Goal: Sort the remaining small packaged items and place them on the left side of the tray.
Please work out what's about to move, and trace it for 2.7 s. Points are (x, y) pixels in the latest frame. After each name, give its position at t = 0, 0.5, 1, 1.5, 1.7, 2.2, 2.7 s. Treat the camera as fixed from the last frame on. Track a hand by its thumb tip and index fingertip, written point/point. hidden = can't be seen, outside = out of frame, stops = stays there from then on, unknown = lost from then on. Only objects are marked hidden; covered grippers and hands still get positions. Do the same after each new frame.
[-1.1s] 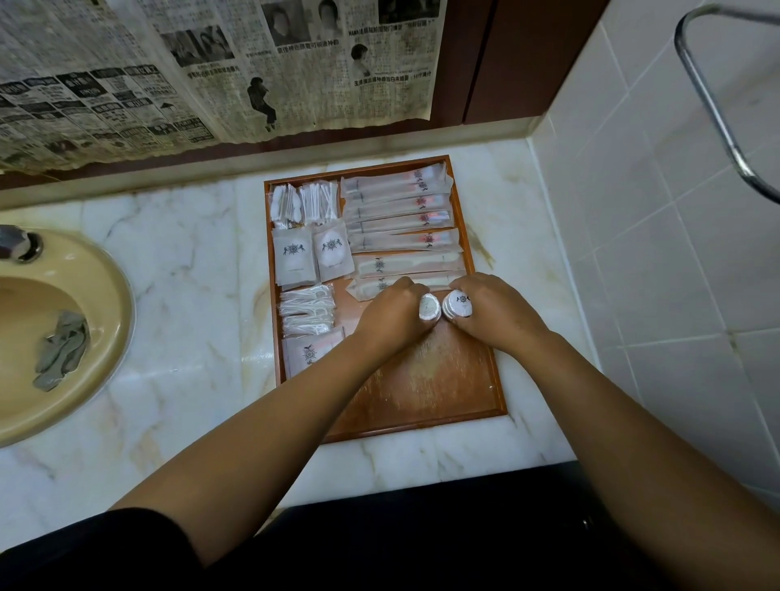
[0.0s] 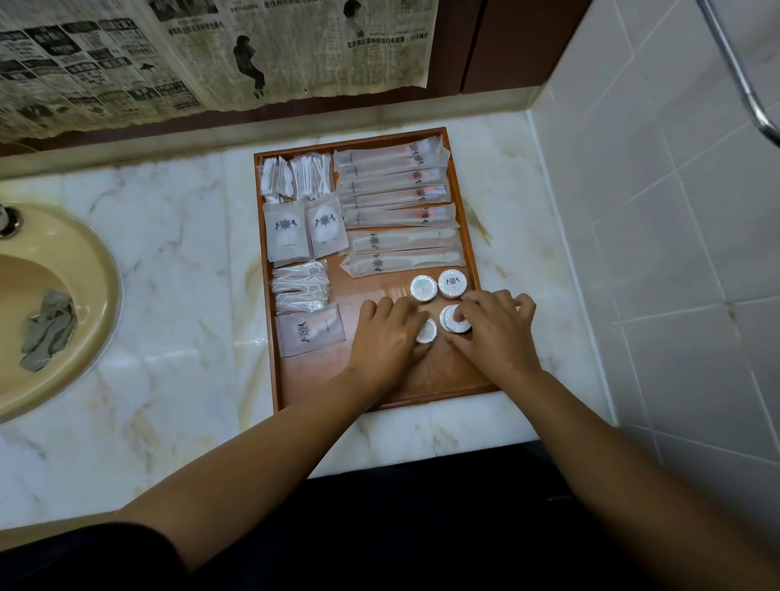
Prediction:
small round white container: (424, 330) (426, 318) (427, 313) (428, 314) (419, 311) stops
left hand: (428, 335)/(419, 316) (426, 326)/(412, 315) (439, 326)/(416, 302) (440, 323)/(422, 278) (420, 321)/(402, 274) (312, 354)/(271, 321) (325, 338)/(283, 301)
right hand: (452, 334)/(463, 319) (459, 326)/(466, 315) (460, 317)/(461, 294) (451, 310)/(450, 277) (453, 310)/(461, 272) (439, 335)/(478, 293) (431, 324)/(474, 277)

